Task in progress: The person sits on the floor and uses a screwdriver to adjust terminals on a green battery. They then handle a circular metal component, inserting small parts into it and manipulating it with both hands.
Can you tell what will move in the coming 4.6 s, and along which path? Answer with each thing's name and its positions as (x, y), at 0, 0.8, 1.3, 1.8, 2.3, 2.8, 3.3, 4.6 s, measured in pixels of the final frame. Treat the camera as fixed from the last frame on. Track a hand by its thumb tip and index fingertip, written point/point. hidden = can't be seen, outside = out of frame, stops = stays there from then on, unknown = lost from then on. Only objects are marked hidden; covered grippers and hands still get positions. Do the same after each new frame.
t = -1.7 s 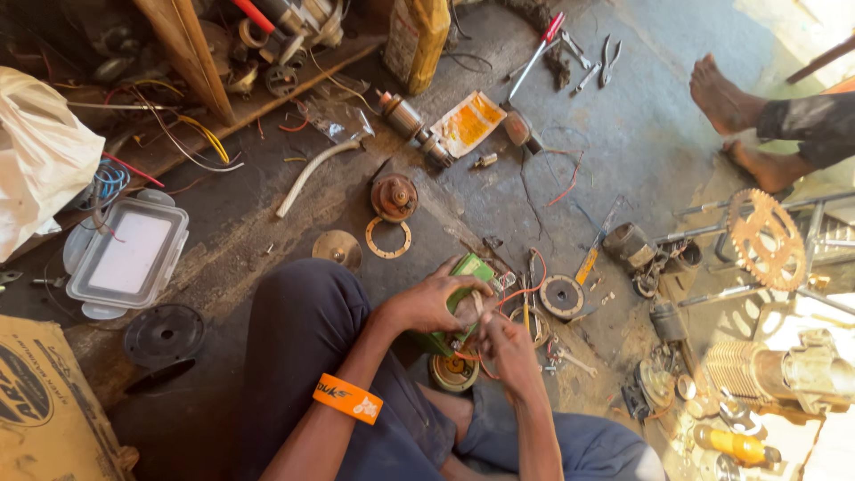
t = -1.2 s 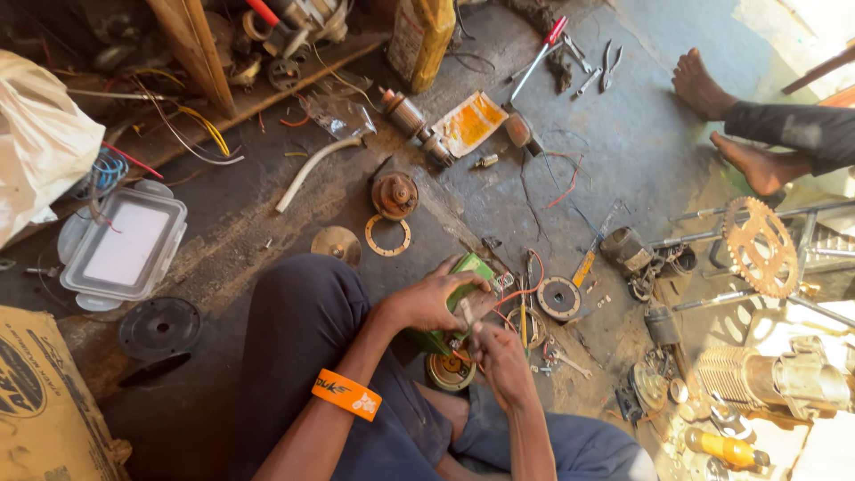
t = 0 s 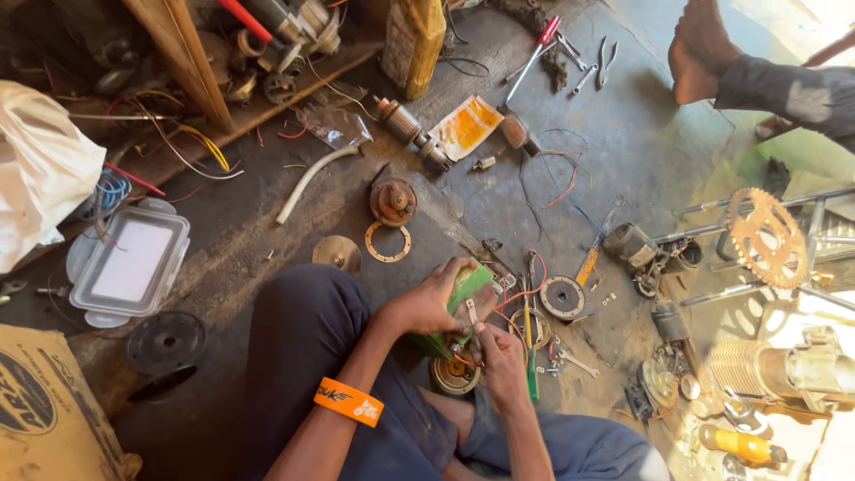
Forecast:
small metal contact strip: (472, 313) (476, 311) (477, 307) (476, 299) (487, 305) (478, 307) (491, 312) (500, 310)
left hand: (469, 334)/(473, 266) (463, 326)/(470, 264) (458, 328)/(464, 260) (460, 327)/(470, 257) (461, 331)/(470, 260) (465, 332)/(475, 264) (471, 331)/(483, 262) (485, 325)/(495, 295)
right hand: (480, 322)/(479, 346) (484, 323)/(479, 348) (481, 324)/(473, 346) (480, 317)/(483, 328) (492, 329)/(495, 304) (485, 314)/(485, 323) (496, 317)/(489, 338) (504, 316)/(501, 346)

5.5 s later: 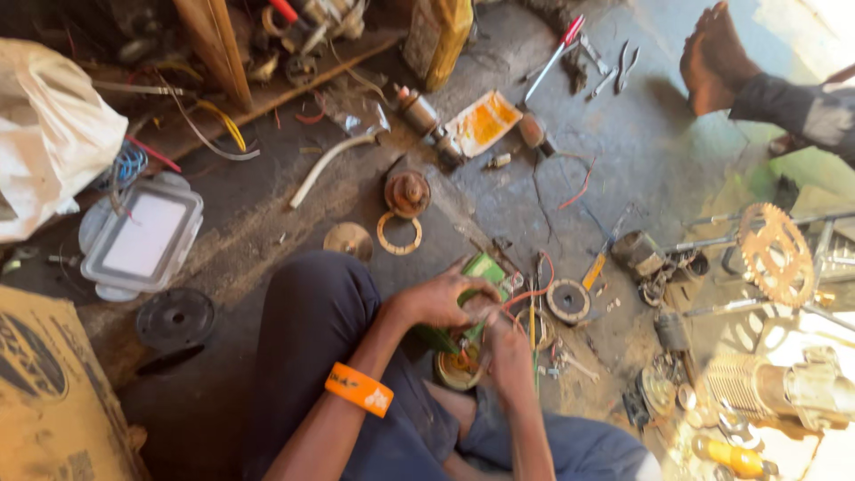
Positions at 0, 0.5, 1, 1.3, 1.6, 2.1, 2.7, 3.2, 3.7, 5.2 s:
small metal contact strip: (490, 318) (479, 317) (485, 318) (490, 319) (494, 319) (488, 324) (502, 323) (515, 322) (485, 313) (488, 305)
right hand: (496, 319)/(489, 344) (488, 316)/(478, 341) (485, 331)/(480, 332) (501, 320)/(499, 334) (501, 327)/(490, 329) (491, 328)/(482, 339) (501, 328)/(499, 324) (520, 329)/(507, 329) (499, 324)/(494, 326) (495, 320)/(497, 325)

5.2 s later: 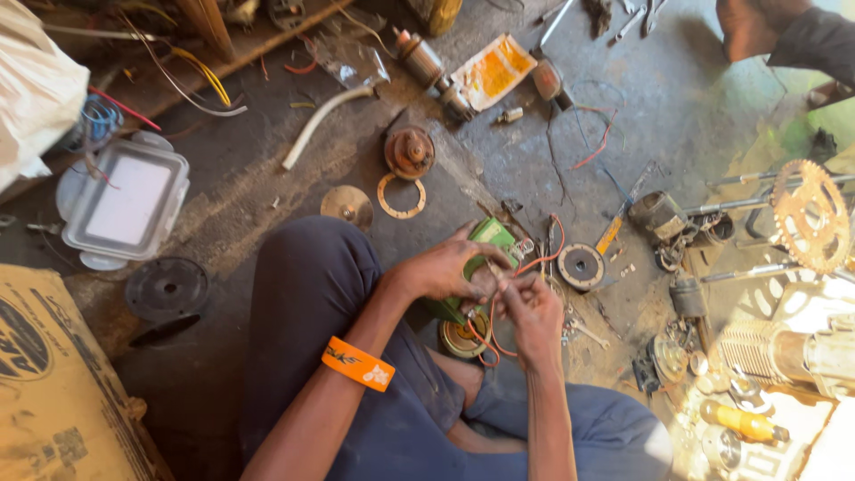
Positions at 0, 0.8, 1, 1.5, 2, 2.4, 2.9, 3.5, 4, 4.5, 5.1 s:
small metal contact strip: (496, 271) (495, 280) (491, 285) (500, 278) (487, 284) (517, 306) (533, 300) (506, 280) (495, 285) (492, 287) (488, 290)
left hand: (484, 302)/(508, 265) (481, 301)/(507, 261) (484, 300)/(510, 262) (481, 302)/(510, 263) (485, 300)/(507, 256) (502, 302)/(513, 276) (525, 308)/(511, 301) (493, 290)/(514, 262) (494, 300)/(518, 262) (499, 293)/(521, 264) (483, 300)/(514, 259)
right hand: (503, 287)/(505, 292) (502, 283)/(507, 290) (496, 290)/(503, 295) (504, 285)/(505, 289) (495, 296)/(501, 303) (528, 320)/(528, 313) (563, 308)/(541, 297) (519, 290)/(513, 290) (508, 291)/(500, 307) (514, 296)/(508, 305) (500, 298)/(490, 303)

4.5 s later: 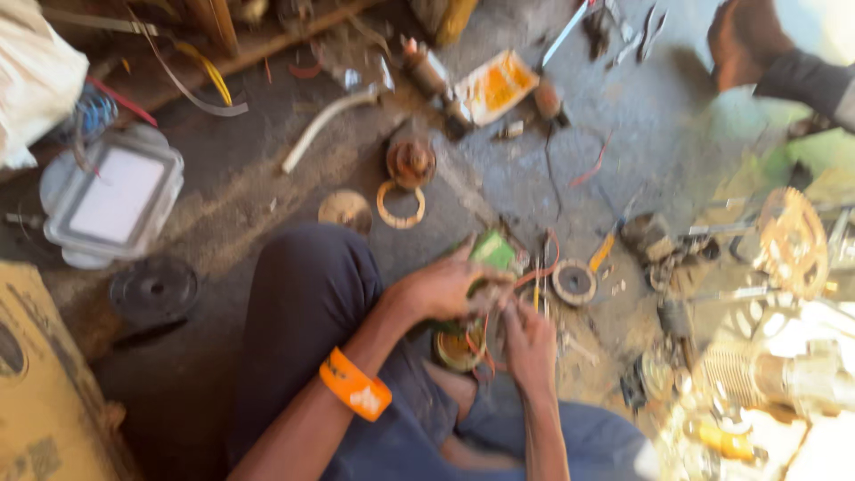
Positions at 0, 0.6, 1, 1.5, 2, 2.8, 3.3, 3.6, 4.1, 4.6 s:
small metal contact strip: (487, 300) (483, 303) (481, 305) (501, 290) (482, 305) (485, 294) (482, 295) (508, 291) (490, 328) (490, 328)
reddish-brown sandpaper piece: (489, 294) (486, 291) (486, 293) (479, 291) (482, 290) (481, 290) (481, 287) (477, 290) (476, 292) (464, 293)
left hand: (492, 306)/(515, 278) (476, 313)/(508, 272) (464, 314)/(507, 277) (469, 310)/(502, 273) (466, 311)/(502, 271) (472, 308)/(507, 274) (466, 304)/(502, 268) (461, 310)/(500, 269) (457, 316)/(499, 269) (446, 313)/(487, 268)
right hand: (506, 309)/(500, 318) (492, 311)/(482, 316) (487, 313)/(483, 337) (505, 304)/(500, 304) (494, 313)/(491, 304) (491, 302)/(486, 326) (486, 300)/(481, 322) (512, 303)/(499, 316) (558, 356)/(563, 350) (596, 448)/(621, 450)

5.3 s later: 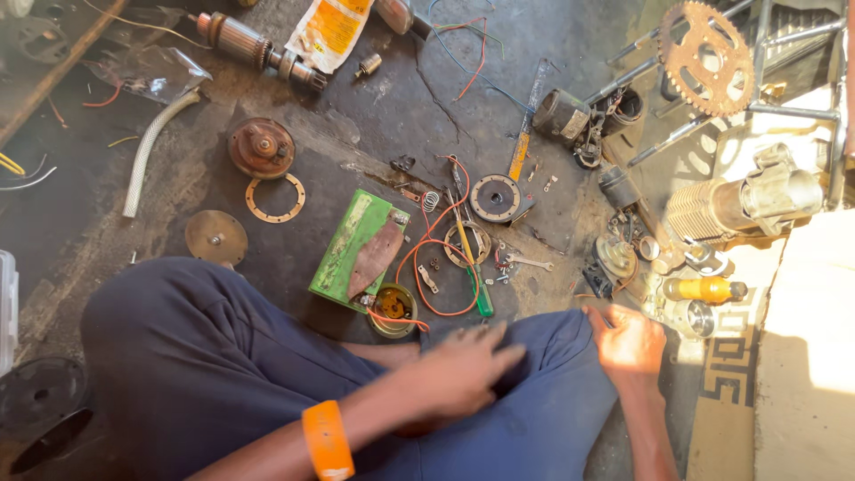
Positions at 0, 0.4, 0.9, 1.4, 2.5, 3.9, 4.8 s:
round brass horn housing: (391, 310) (391, 310) (391, 310) (391, 310) (484, 237) (533, 299) (533, 299)
bunch of green screwdriver, wrench and gasket ring: (466, 244) (466, 244) (466, 244) (466, 244) (466, 244) (466, 244) (507, 220)
orange-red wire lead: (421, 242) (421, 242) (421, 242) (421, 242) (421, 242) (412, 257) (412, 252)
left hand: (488, 401)/(522, 348) (480, 395)/(523, 340) (486, 390)/(525, 343) (481, 392)/(524, 344) (503, 403)/(533, 347) (403, 360)/(397, 356) (405, 354)/(400, 353)
right hand: (587, 306)/(606, 326) (514, 265)/(511, 251) (509, 273)/(506, 262) (510, 261)/(507, 255) (513, 244)/(502, 239) (532, 266)/(529, 258) (518, 235)/(510, 234)

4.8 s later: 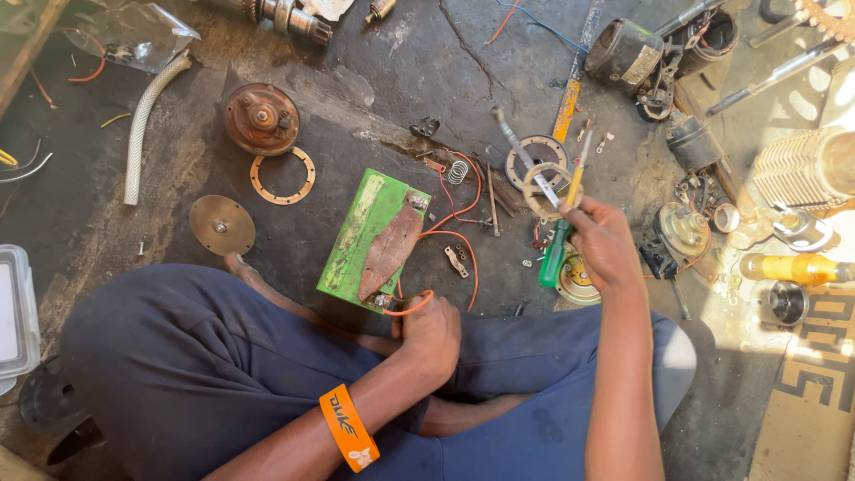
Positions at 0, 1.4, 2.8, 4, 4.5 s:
round brass horn housing: (577, 279) (579, 277) (574, 262) stops
bunch of green screwdriver, wrench and gasket ring: (550, 191) (475, 201) stops
black horn disc with tan rim gasket: (537, 162) (537, 162) (536, 161) (603, 163) (614, 153)
left hand: (435, 334)/(430, 332) (433, 335)/(430, 326) (437, 333)/(431, 325) (442, 330)/(443, 318) (523, 294)/(496, 291)
right hand: (562, 205)/(553, 203) (586, 276)/(589, 251) (527, 191)/(567, 147) (627, 178)/(661, 169) (626, 167)/(646, 160)

